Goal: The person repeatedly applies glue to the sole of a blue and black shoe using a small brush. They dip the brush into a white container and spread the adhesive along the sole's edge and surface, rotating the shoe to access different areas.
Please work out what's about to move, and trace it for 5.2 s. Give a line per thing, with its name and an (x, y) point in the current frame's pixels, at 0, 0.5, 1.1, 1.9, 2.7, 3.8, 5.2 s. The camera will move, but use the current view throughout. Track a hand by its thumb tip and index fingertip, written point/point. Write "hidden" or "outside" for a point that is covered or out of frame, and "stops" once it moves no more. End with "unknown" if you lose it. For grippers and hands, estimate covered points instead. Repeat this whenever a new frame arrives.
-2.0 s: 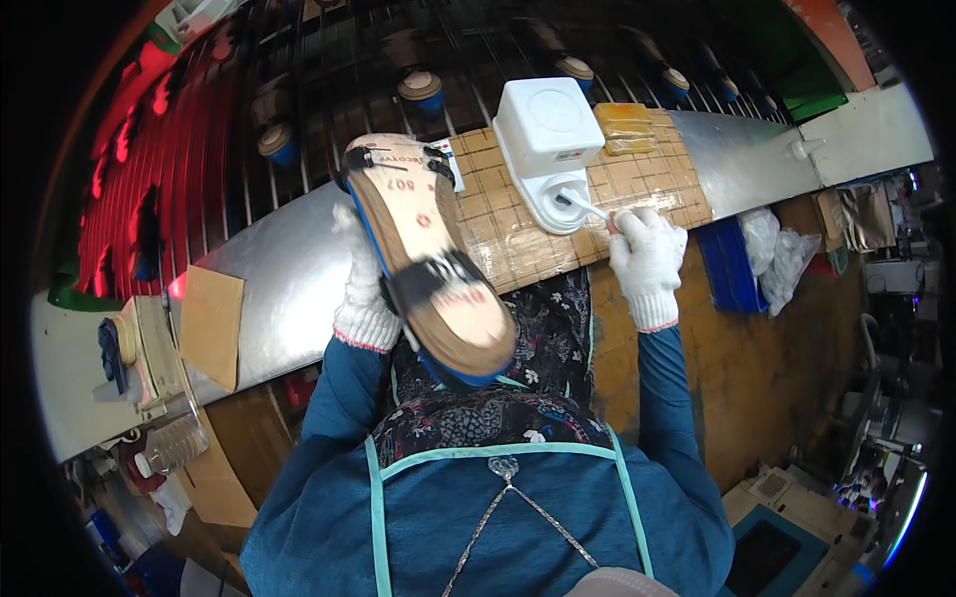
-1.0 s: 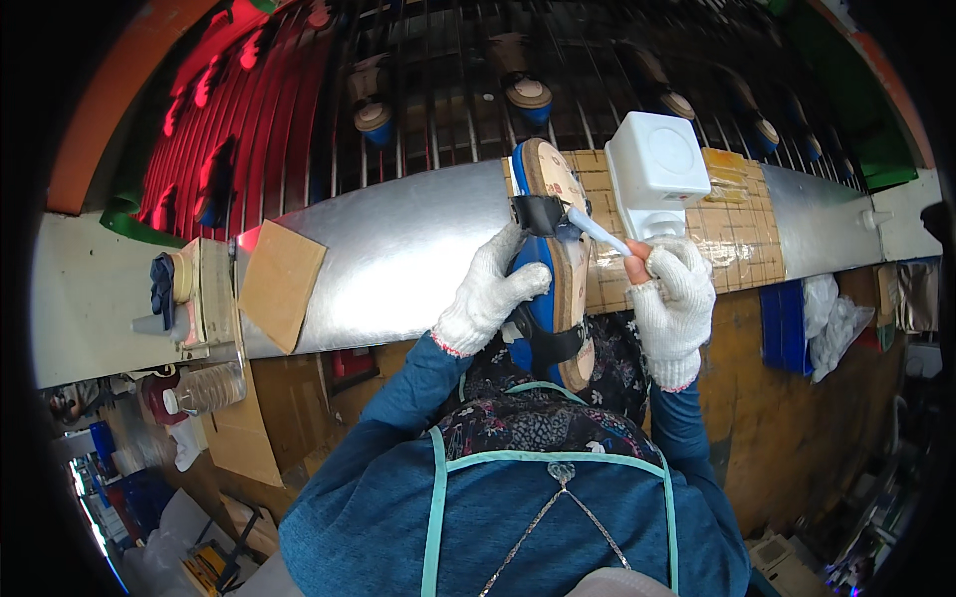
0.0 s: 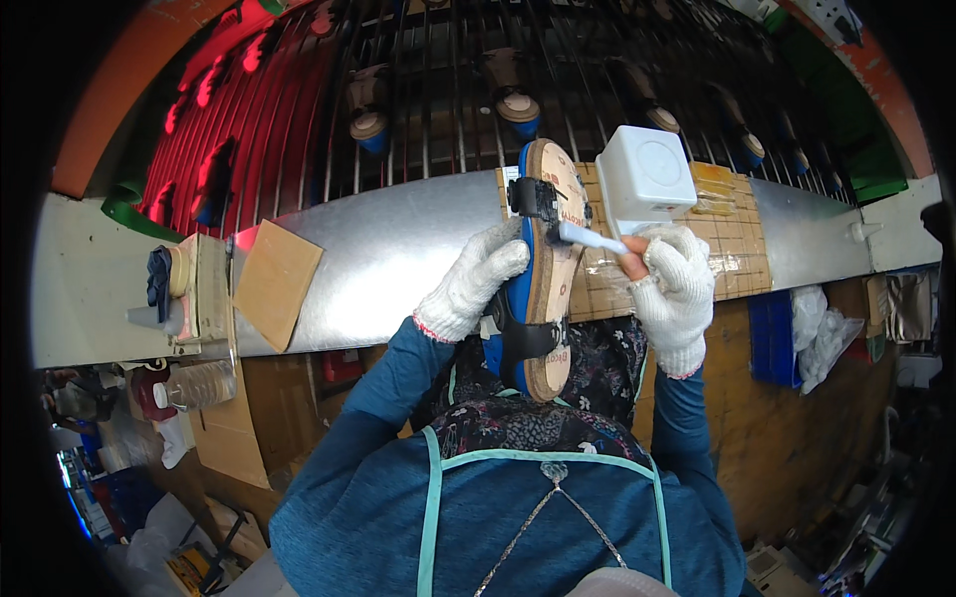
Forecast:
small white glue brush: (593, 239) (596, 242) (583, 276) (606, 221) (570, 287) (555, 284) (540, 192)
black-strapped sandal on blue last: (541, 269) (546, 272) (544, 252) (538, 258) (491, 251) (513, 276) (481, 257)
left hand: (523, 250)/(549, 234) (527, 239)/(553, 231) (515, 210)/(542, 204) (515, 207)/(540, 202) (475, 216)/(475, 202) (544, 291)/(539, 219) (410, 229)/(485, 222)
right hand: (620, 259)/(627, 243) (623, 265)/(629, 250) (613, 296)/(621, 283) (628, 257)/(632, 246) (603, 304)/(605, 292) (582, 285)/(578, 265) (585, 226)/(585, 217)

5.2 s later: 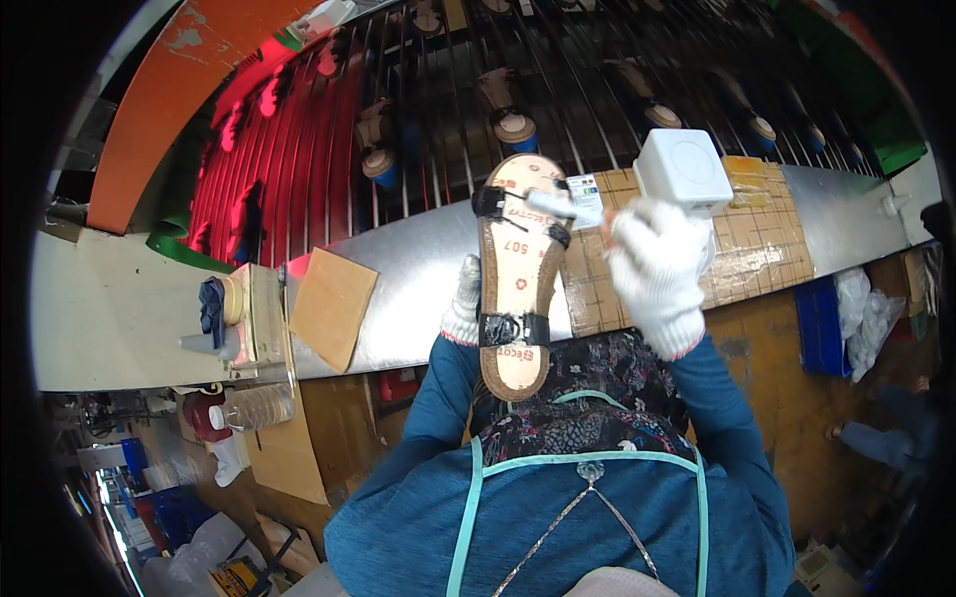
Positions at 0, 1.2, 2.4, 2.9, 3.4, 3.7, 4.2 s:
small white glue brush: (565, 207) (623, 223) (713, 267) (707, 259) (686, 250) (645, 254) (665, 199)
black-strapped sandal on blue last: (518, 273) (298, 185) (292, 195) stops
braided-strap sandal on blue last: (376, 148) (376, 148) (422, 201) (447, 230) (569, 286) (597, 279) (598, 287)
left hand: (449, 253)/(521, 239) (311, 203)/(292, 215) (387, 185)/(430, 158) (445, 266)/(447, 203) (567, 262)/(543, 236) (587, 264)/(584, 244) (583, 288)/(589, 273)
right hand: (611, 236)/(609, 228) (626, 240)/(608, 239) (726, 292)/(728, 291) (730, 280)/(732, 275) (710, 276)/(715, 267) (670, 283)/(667, 267) (688, 236)/(699, 216)

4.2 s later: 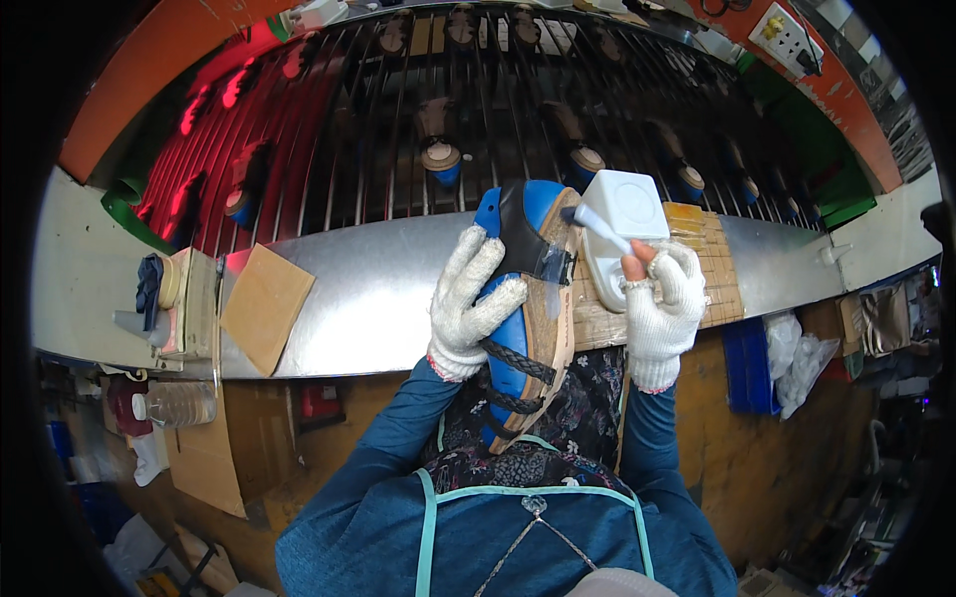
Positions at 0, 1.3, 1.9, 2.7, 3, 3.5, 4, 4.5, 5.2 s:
small white glue brush: (602, 228) (604, 245) (589, 245) (606, 204) (594, 250) (581, 304) (584, 274) (580, 299) (587, 301)
braided-strap sandal on blue last: (530, 306) (532, 275) (519, 253) (503, 235) (500, 234) (491, 229) stops
left hand: (515, 306)/(524, 290) (526, 258)/(547, 236) (516, 233)/(535, 214) (514, 218)/(504, 183) (516, 227)/(490, 185) (510, 220)/(493, 186) (511, 218)/(497, 186) (510, 209)/(492, 170) (510, 212)/(492, 167)
right hand: (621, 263)/(633, 245) (640, 279)/(649, 259) (628, 265)/(632, 247) (628, 249)/(631, 237) (621, 268)/(617, 257) (603, 333)/(602, 321) (608, 305)/(616, 291) (603, 323)/(613, 306) (606, 335)/(601, 331)

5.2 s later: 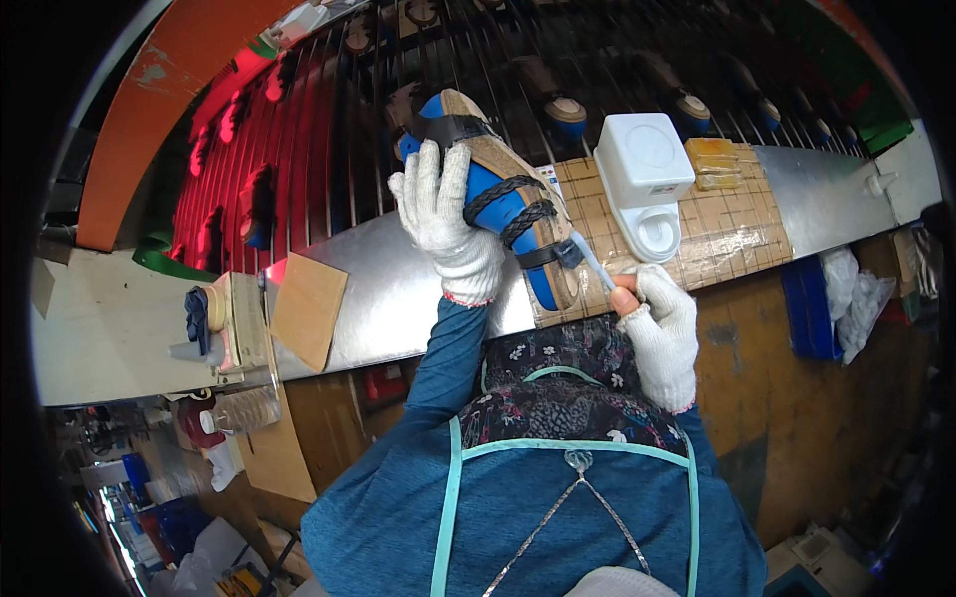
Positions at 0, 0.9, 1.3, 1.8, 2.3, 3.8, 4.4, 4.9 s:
small white glue brush: (590, 260) (590, 262) (591, 229) (590, 232) (581, 171) (675, 236) (630, 224) (595, 187)
braided-strap sandal on blue last: (500, 194) (490, 190) (489, 188) (510, 181) (547, 173) (519, 235) (561, 231) (557, 241)
left hand: (498, 182)/(463, 145) (482, 180)/(454, 143) (483, 182)/(456, 143) (490, 182)/(469, 136) (549, 236)/(522, 171) (449, 201)/(514, 189) (514, 208)/(560, 197) (539, 243)/(545, 216)
right hand: (613, 293)/(611, 289) (613, 294)/(616, 284) (616, 265)/(623, 252) (613, 263)/(621, 248) (613, 201)/(618, 178) (702, 263)/(706, 257) (661, 248)/(666, 231) (630, 217)/(638, 206)

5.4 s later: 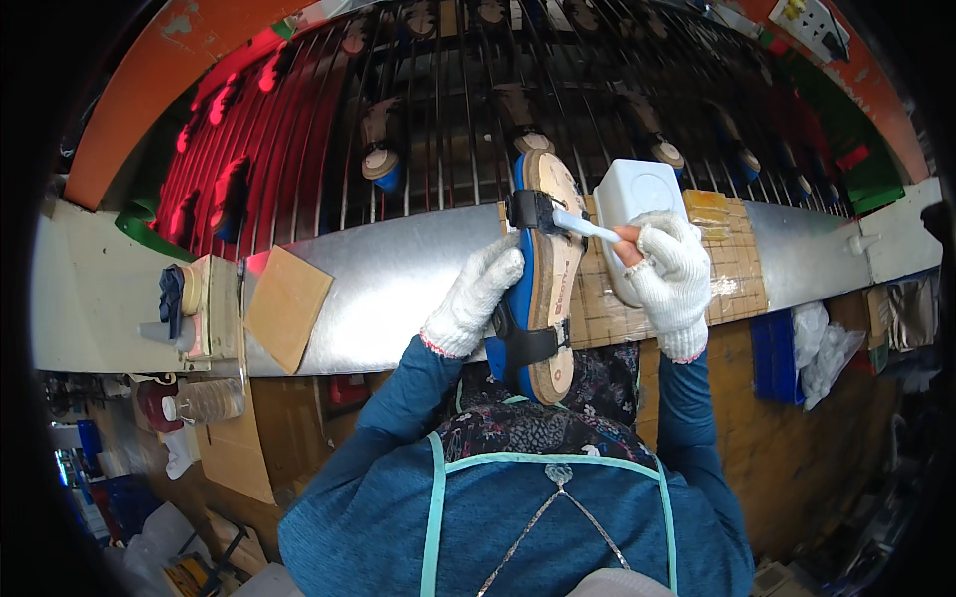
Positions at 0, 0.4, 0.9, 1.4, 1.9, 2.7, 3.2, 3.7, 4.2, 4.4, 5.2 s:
small white glue brush: (586, 227) (599, 224) (591, 265) (577, 298) (612, 239) (571, 300) (576, 318) (562, 310) (572, 334) (593, 275) (535, 264)
braided-strap sandal on blue last: (541, 276) (550, 277) (548, 275) (537, 259) (551, 271) (507, 268) (515, 276) (526, 316) (545, 351) (530, 307) (352, 221)
left hand: (517, 257)/(542, 243) (530, 250)/(550, 246) (519, 233)/(549, 241) (496, 207)/(530, 210) (514, 221)/(547, 215) (496, 233)/(489, 217) (489, 214)/(514, 217) (557, 324)/(578, 275) (555, 318)/(601, 331) (519, 255)/(576, 273) (338, 224)/(378, 211)
right hand: (616, 249)/(622, 233) (633, 251)/(641, 235) (617, 287)/(624, 272) (607, 316)/(612, 300) (627, 278)/(632, 268) (608, 323)/(613, 312) (606, 326)/(609, 309) (593, 309)/(590, 289) (616, 317)/(609, 302) (634, 298)/(638, 292) (543, 284)/(547, 284)

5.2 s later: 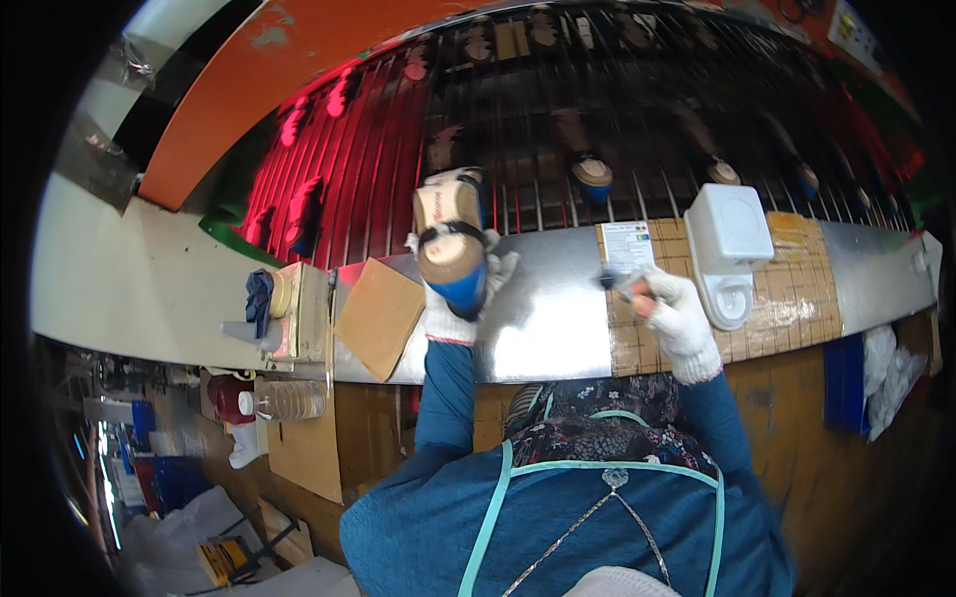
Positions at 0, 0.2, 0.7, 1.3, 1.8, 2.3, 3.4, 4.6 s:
small white glue brush: (621, 285) (692, 298) (680, 295) (663, 289) (663, 291) (746, 329) (747, 324) (727, 266)
braided-strap sandal on blue last: (453, 239) (387, 207) (370, 190) (381, 195) stops
braided-strap sandal on blue last: (444, 152) (444, 152) (444, 152) (462, 156) (459, 174) (582, 260) (587, 326) (664, 322)
left hand: (432, 242)/(471, 232) (358, 219)/(401, 208) (336, 211)/(351, 202) (455, 169)/(414, 134) (403, 145)/(421, 149) (440, 231)/(517, 200) (561, 291)/(526, 256) (654, 316)/(669, 301)
right hand: (629, 304)/(631, 304) (693, 311)/(676, 308) (682, 309)/(666, 302) (667, 302)/(648, 295) (670, 305)/(649, 295) (751, 352)/(743, 349) (760, 343)/(759, 347) (746, 297)/(758, 281)

